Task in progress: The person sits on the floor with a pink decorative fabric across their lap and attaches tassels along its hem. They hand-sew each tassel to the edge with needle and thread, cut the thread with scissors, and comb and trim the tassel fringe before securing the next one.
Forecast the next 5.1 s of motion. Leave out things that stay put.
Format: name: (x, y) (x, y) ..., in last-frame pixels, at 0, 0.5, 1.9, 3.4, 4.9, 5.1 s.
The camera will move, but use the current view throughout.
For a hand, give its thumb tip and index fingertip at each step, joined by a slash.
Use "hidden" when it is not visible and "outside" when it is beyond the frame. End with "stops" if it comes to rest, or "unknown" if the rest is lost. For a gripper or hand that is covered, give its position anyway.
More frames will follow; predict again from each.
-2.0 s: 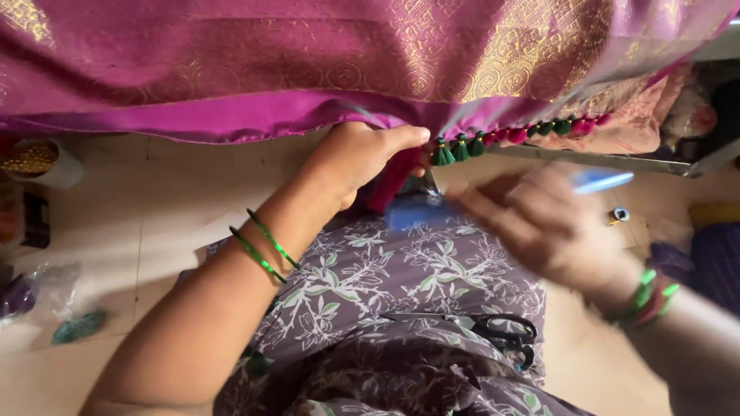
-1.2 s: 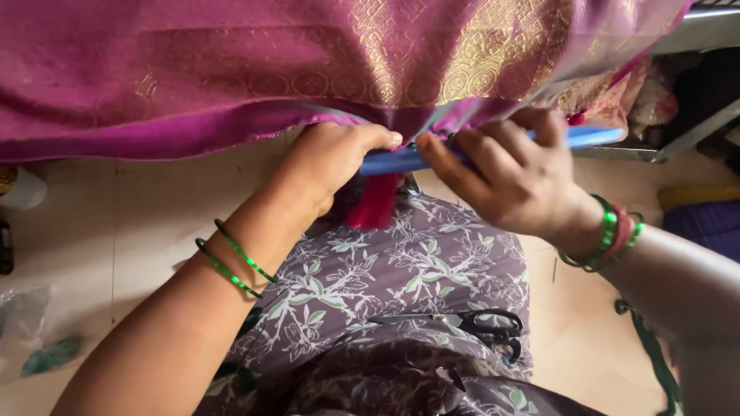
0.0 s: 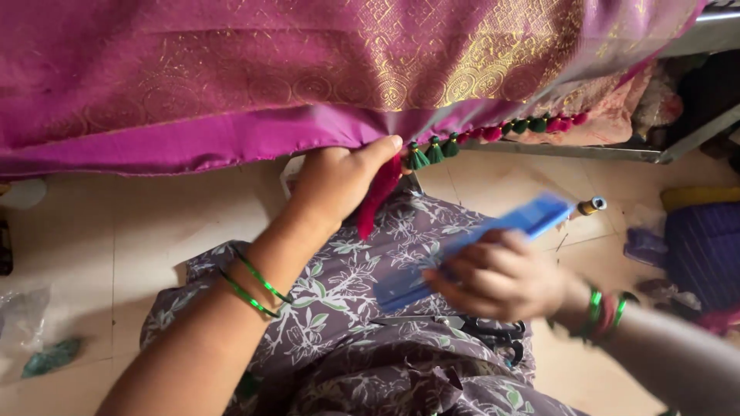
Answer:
blue plastic comb: (476, 252) (412, 301) stops
long crimson tassel thread bundle: (379, 194) (395, 170) (399, 199) (398, 201) hidden (315, 202)
left hand: (393, 144)/(392, 158) (393, 176)/(410, 184) (411, 163)/(414, 171) (404, 165)/(406, 164) (352, 146)/(362, 143) (319, 164)/(316, 165)
right hand: (446, 277)/(422, 274) (420, 175)/(400, 181) (409, 187)/(410, 182) (419, 169)/(403, 169) unknown

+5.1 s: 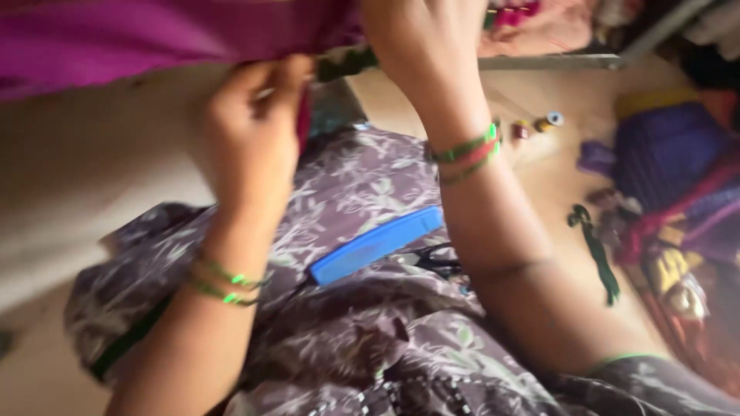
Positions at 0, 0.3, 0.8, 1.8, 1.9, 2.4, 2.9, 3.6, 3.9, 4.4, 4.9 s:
spool of gold thread: (548, 122) (548, 122) (626, 141) (388, 229) (377, 231) (437, 191) (476, 117) (461, 136) (439, 155) (342, 220) (321, 262)
long crimson tassel thread bundle: (304, 116) (347, 111) (360, 63) stops
left hand: (308, 63)/(306, 67) (326, 63)/(326, 74) (282, 117)/(277, 100) (377, 261)/(372, 207) (369, 264)/(367, 217) (356, 227)/(370, 242) (333, 190)/(346, 203) (324, 182)/(336, 194) (313, 170)/(326, 170) (281, 159)/(300, 160) (345, 220)/(357, 227)

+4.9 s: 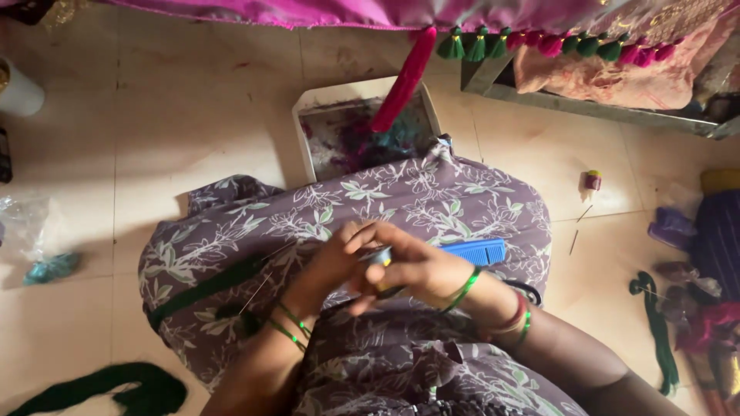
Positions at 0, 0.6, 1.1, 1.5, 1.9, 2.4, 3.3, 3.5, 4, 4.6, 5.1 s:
spool of gold thread: (382, 272) (469, 161) (455, 137) (443, 116) (464, 145) (496, 188) (458, 220) (468, 216) (376, 322) (492, 138) (468, 180)
left hand: (384, 236)/(394, 243) (342, 219)/(355, 234) (340, 213)/(353, 226) (336, 217)/(349, 227) (327, 215)/(337, 222) (334, 218)/(343, 229) (344, 221)/(346, 230) (342, 223)/(342, 230) (367, 229)/(374, 232) (322, 220)/(330, 232) (326, 221)/(332, 227)
right hand: (372, 275)/(351, 251) (455, 148)/(461, 152) (430, 127)/(434, 119) (434, 101)/(437, 105) (466, 136)/(466, 136) (495, 172)/(491, 155) (440, 218)/(444, 180) (452, 203)/(463, 175) (377, 310)/(343, 274) (494, 119)/(492, 117) (466, 170)/(460, 155)

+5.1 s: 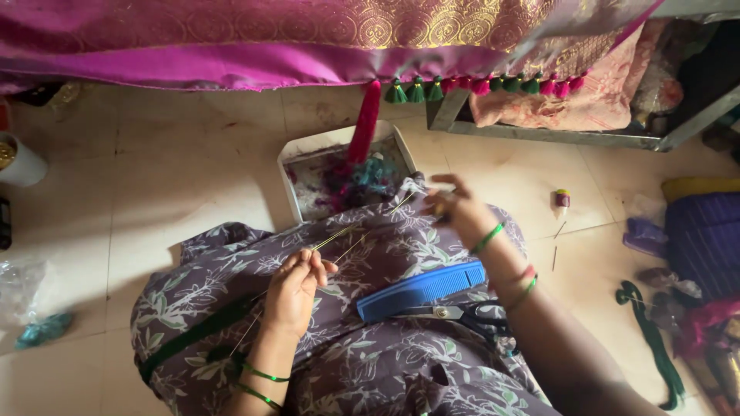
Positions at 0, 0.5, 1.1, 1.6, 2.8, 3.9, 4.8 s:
spool of gold thread: (441, 205) (376, 265) (455, 199) (361, 251) (351, 266) (343, 311) (347, 292)
left hand: (307, 256)/(314, 260) (353, 271)/(364, 278) (300, 251)/(308, 264) (345, 256)/(361, 267) (339, 247)/(352, 238) (346, 254)/(356, 253) (335, 244)/(346, 246)
right hand: (437, 195)/(431, 182) (361, 255)/(341, 241) (452, 181)/(451, 178) (354, 247)/(333, 237) (343, 275)/(323, 260) (337, 310)/(315, 295) (351, 303)/(329, 273)

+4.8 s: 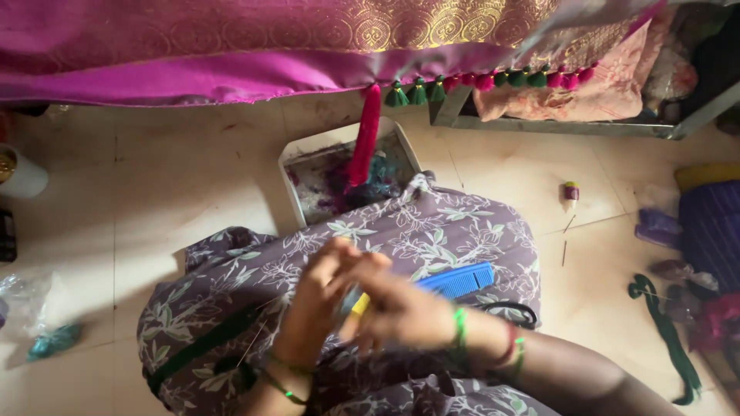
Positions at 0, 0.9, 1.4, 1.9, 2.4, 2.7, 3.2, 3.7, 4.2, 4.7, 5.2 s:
spool of gold thread: (357, 303) (439, 204) (401, 235) (462, 191) (351, 305) (430, 172) (454, 192) (389, 259) (457, 179) (451, 205) (386, 264)
left hand: (344, 254)/(355, 255) (304, 247)/(314, 260) (350, 277)/(358, 284) (307, 252)/(314, 269) (348, 252)/(357, 255) (325, 257)/(330, 278) (304, 248)/(313, 264) (352, 264)/(360, 283) (303, 253)/(309, 272) (305, 251)/(311, 267) (353, 274)/(363, 292)
right hand: (362, 315)/(338, 283) (442, 202)/(432, 190) (392, 230)/(369, 207) (466, 171)/(460, 170) (348, 310)/(315, 286) (426, 170)/(411, 159) (456, 177)/(453, 170) (377, 249)/(351, 231) (459, 164)/(458, 158) (449, 192)/(444, 179) (376, 238)/(349, 232)

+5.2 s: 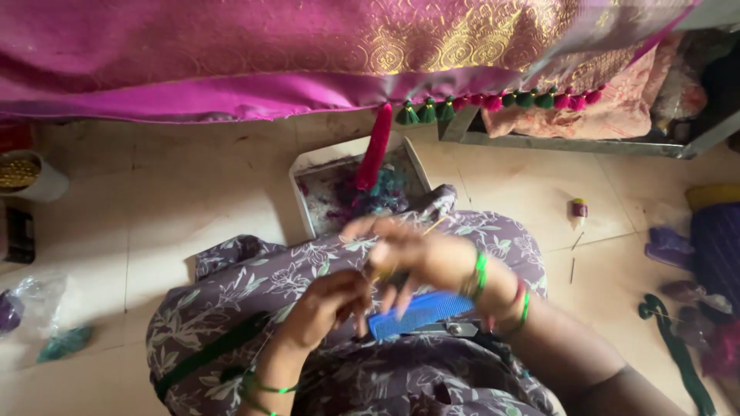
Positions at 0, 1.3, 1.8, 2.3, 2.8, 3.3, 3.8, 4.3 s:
spool of gold thread: (386, 269) (464, 190) (365, 278) (447, 173) (349, 288) (452, 166) (396, 246) (444, 167)
left hand: (354, 279)/(364, 297) (305, 254)/(312, 269) (319, 240)/(333, 244) (310, 263)/(315, 280) (310, 246)/(327, 254) (303, 257)/(310, 275) (309, 249)/(321, 257) (313, 256)/(318, 274)
right hand: (377, 243)/(350, 237) (463, 172)/(462, 167) (368, 288)/(347, 264) (450, 163)/(445, 161) (357, 297)/(336, 262) (448, 168)/(443, 156) (394, 252)/(380, 225) (439, 167)/(435, 155)

